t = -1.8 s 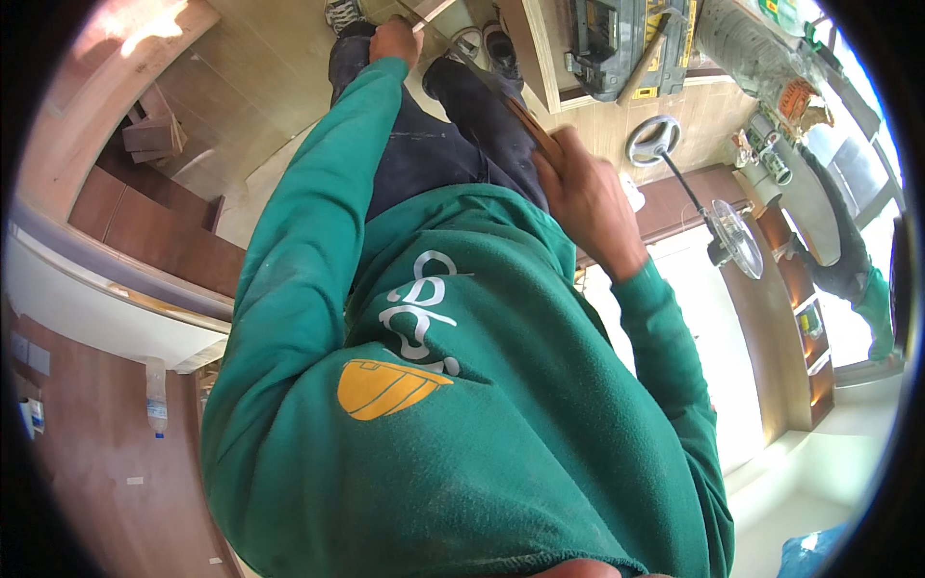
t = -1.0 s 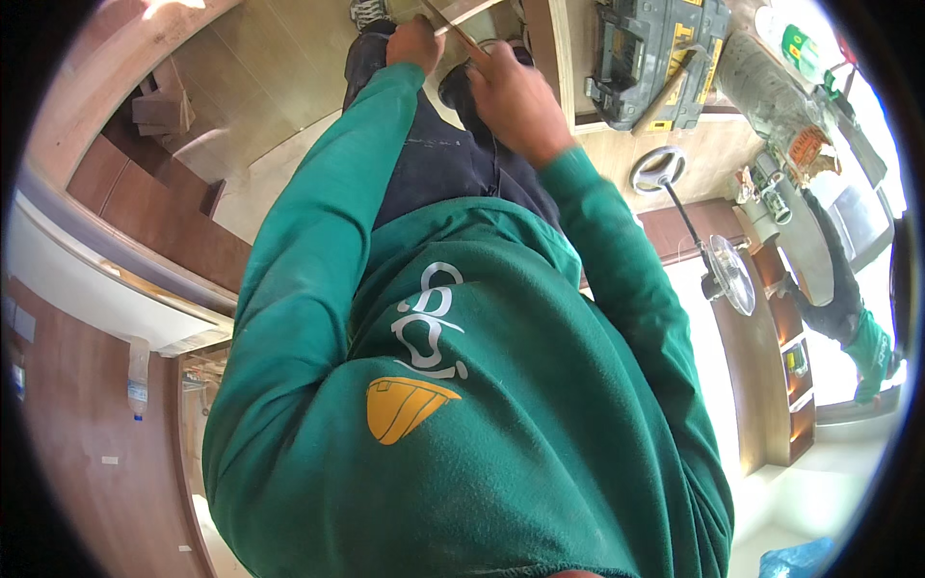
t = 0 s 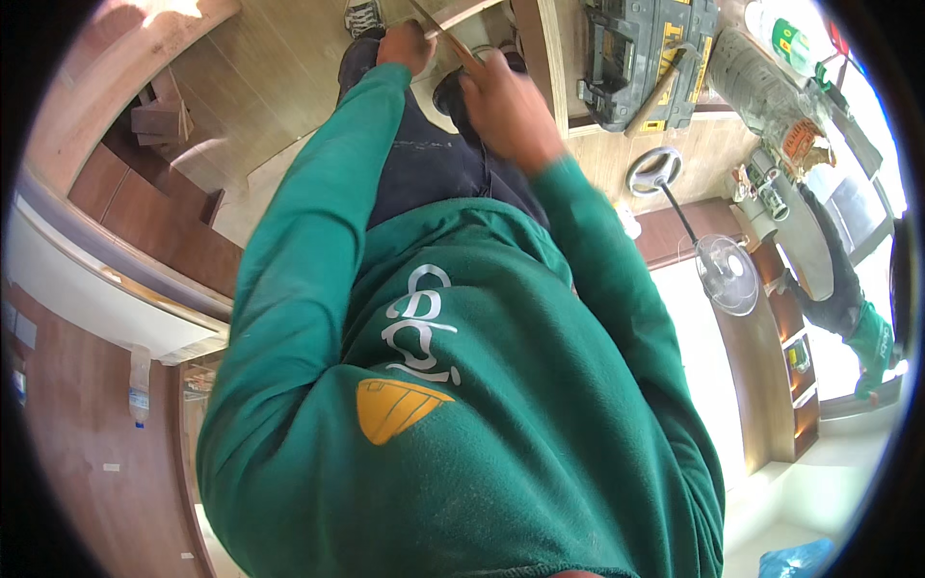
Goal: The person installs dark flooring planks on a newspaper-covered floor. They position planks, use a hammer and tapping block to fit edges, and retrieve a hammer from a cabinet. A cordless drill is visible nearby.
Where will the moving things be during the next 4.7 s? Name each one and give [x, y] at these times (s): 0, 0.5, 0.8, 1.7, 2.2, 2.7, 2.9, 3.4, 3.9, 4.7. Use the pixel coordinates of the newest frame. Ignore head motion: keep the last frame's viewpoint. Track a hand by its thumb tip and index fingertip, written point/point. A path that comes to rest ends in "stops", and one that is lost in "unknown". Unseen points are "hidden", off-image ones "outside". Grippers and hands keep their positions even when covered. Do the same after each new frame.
hand saw with wooden handle: [448, 39] [466, 58] [448, 44] [486, 66] [464, 38] [485, 63] [640, 115] [678, 24] outside outside
long thin wooden strip: [465, 9] [447, 11] [445, 15] [450, 10] outside outside outside [457, 8] outside outside
small wooden block: hidden hidden hidden hidden hidden hidden hidden hidden [355, 53] [263, 82]
left hand: [428, 34]/[413, 30] [426, 29]/[408, 27] [423, 30]/[406, 28] [426, 26]/[408, 23] [426, 24]/[409, 20] [413, 20]/[397, 20] [432, 22]/[406, 21] [415, 38]/[404, 35] [381, 41]/[353, 59] [219, 83]/[255, 67]
right hand: [473, 92]/[493, 87] [497, 122]/[520, 117] [475, 91]/[500, 87] [507, 117]/[529, 108] [482, 92]/[510, 85] [510, 141]/[538, 134] [623, 176]/[652, 165] [680, 55]/[691, 35] [437, 16]/outside outside

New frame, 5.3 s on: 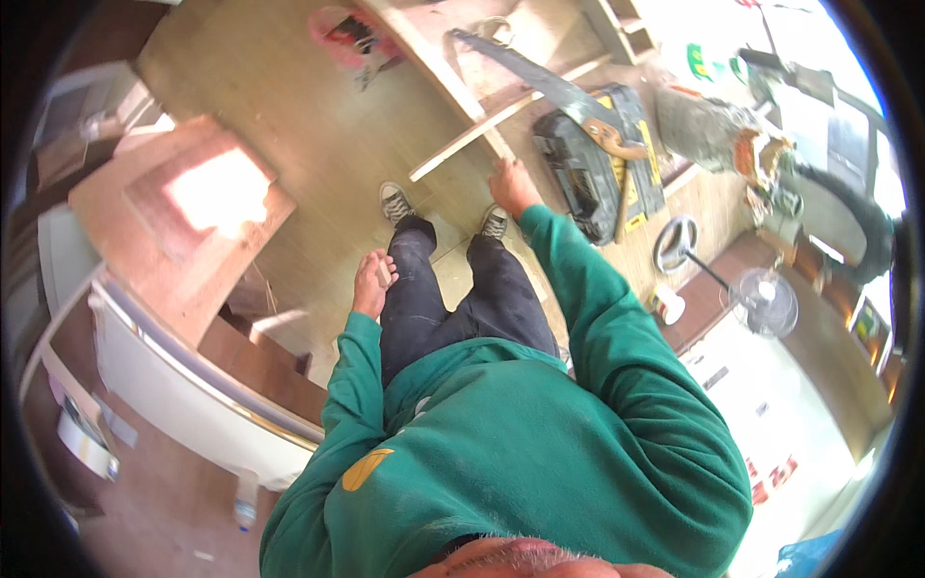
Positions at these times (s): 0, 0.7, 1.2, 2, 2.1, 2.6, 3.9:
hand saw with wooden handle: [556, 91] [556, 91] [538, 90] [507, 115] [473, 84] hidden [482, 78]
long thin wooden strip: [506, 113] [506, 113] [457, 171] [320, 146] [325, 131] [320, 98] [320, 98]
pink tool bag: [351, 39] [351, 39] [351, 39] [351, 39] [351, 39] [351, 39] [368, 74]
left hand: [365, 256]/[376, 255] [407, 184]/[386, 156] [392, 287]/[386, 277] [383, 185]/[379, 193] [394, 165]/[391, 173] [406, 156]/[394, 151] [384, 118]/[382, 121]
right hand: [484, 179]/[492, 167] [565, 178]/[594, 152] [607, 185]/[605, 153] [531, 193]/[552, 168] [489, 144]/[496, 122] [375, 68]/[369, 65] [347, 86]/[359, 82]

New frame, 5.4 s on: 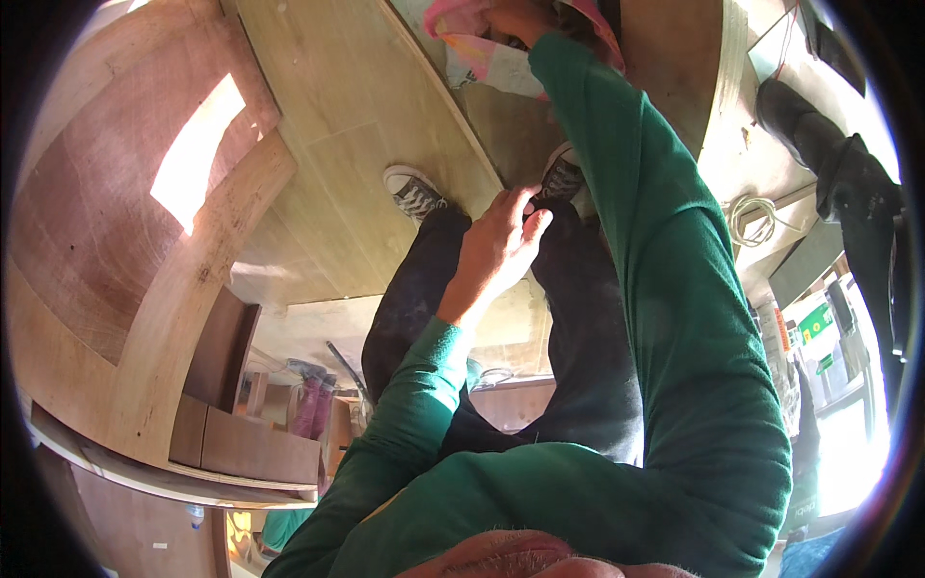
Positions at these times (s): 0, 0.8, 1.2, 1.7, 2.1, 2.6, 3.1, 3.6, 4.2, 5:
small wooden block: hidden hidden hidden hidden [440, 305] [415, 417] [403, 471] [361, 480] outside [256, 571]
claw hammer with wooden handle: [683, 420] [683, 420] [683, 420] [683, 420] [683, 420] [689, 384] [697, 364] [488, 475] [297, 521] [244, 497]
pink tool bag: [513, 36] [545, 76] [531, 73] [533, 61] [533, 61] [533, 61] [533, 61] [533, 61] [533, 61] hidden
left hand: [546, 217]/[534, 192] [488, 28]/[455, 18] [447, 25]/[427, 25] [440, 101]/[440, 115] [452, 312]/[456, 296] [352, 413]/[344, 391] [394, 469]/[386, 454] [359, 486]/[354, 472] outside outside/[253, 577]
right hand: [479, 3]/outside [495, 91]/[497, 79] [509, 105]/[500, 93] [507, 190]/[514, 156] [547, 392]/[562, 370] [670, 361]/[670, 357] [679, 347]/[682, 336] [498, 465]/[511, 455] [306, 511]/[306, 513] [251, 494]/[253, 493]

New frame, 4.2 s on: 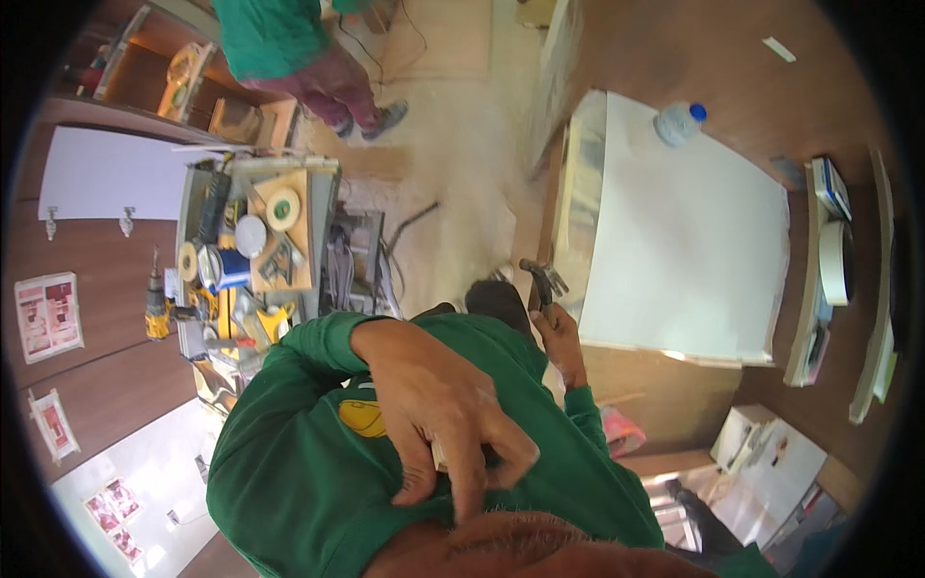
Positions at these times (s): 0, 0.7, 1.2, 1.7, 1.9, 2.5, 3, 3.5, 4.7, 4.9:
small wooden block: [441, 454] outside outside outside outside outside hidden hidden hidden outside
claw hammer with wooden handle: [546, 301] [520, 91] outside outside outside outside outside outside [602, 39] [607, 43]
left hand: [414, 512]/[470, 511] outside outside outside outside outside outside outside outside outside
right hand: [537, 313]/[549, 327] [520, 120]/[526, 134] [514, 5]/[520, 21] outside outside outside outside outside [597, 37]/[602, 44] [602, 40]/[607, 46]

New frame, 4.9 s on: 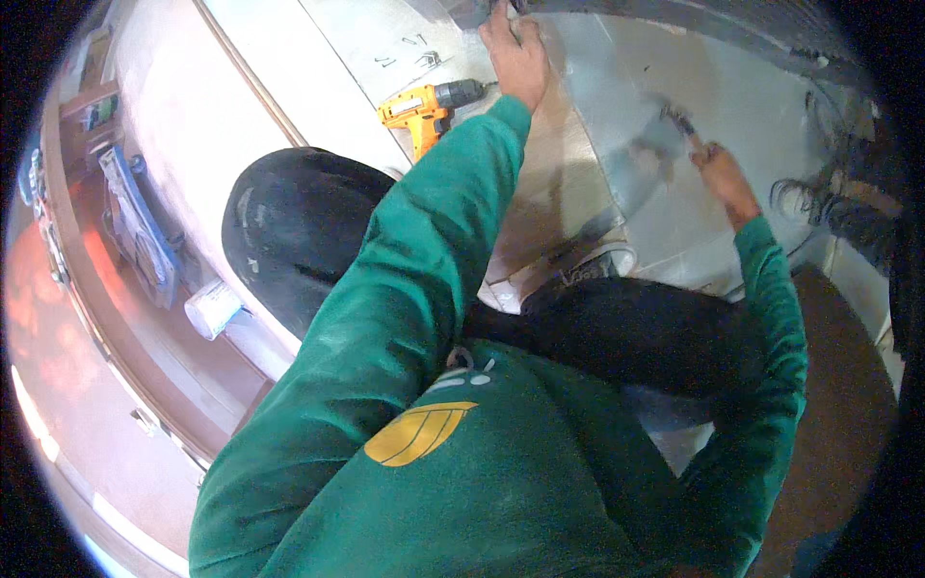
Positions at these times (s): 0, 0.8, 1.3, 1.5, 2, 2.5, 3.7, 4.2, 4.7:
small wooden block: [506, 14] [506, 57] [488, 53] hidden hidden hidden hidden hidden [592, 61]
claw hammer with wooden handle: [695, 142] [677, 152] [675, 154] [674, 154] [672, 156] [671, 154] [682, 165] stops
left hand: [527, 24]/[498, 4] [526, 60]/[514, 45] [508, 54]/[493, 42] [526, 46]/[497, 17] [525, 46]/[528, 40] [517, 39]/[529, 44] [535, 44]/[535, 47] [526, 49]/[519, 52] [602, 72]/[597, 58]
right hand: [686, 151]/[696, 147] [669, 160]/[681, 161] [669, 157]/[679, 159] [665, 156]/[678, 155] [668, 156]/[681, 154] [666, 154]/[678, 153] [681, 166]/[691, 165] [677, 158]/[686, 159] [669, 157]/[673, 162]

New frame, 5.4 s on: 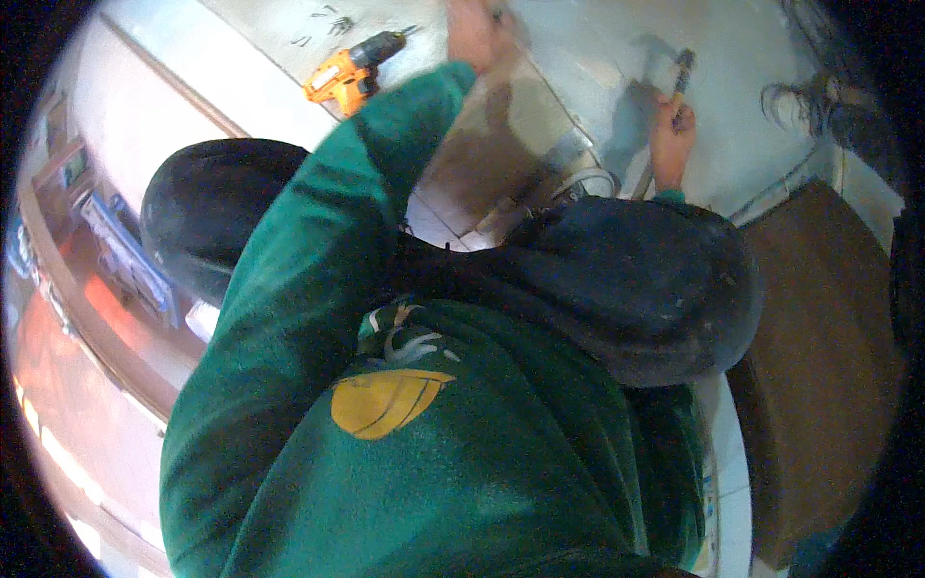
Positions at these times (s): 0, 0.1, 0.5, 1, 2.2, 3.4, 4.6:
claw hammer with wooden handle: [675, 107] [676, 107] [658, 99] [647, 80] [666, 61] [632, 69] [642, 70]
flat metal chisel: [549, 168] [549, 168] [543, 150] [625, 50] hidden hidden hidden
left hand: [513, 25]/outside [535, 101]/[538, 83] [522, 192]/[543, 193] [584, 63]/[604, 36] outside outside [585, 0]/outside
right hand: [659, 95]/[658, 106] [660, 98]/[657, 108] [648, 92]/[646, 104] [637, 66]/[635, 71] outside outside outside

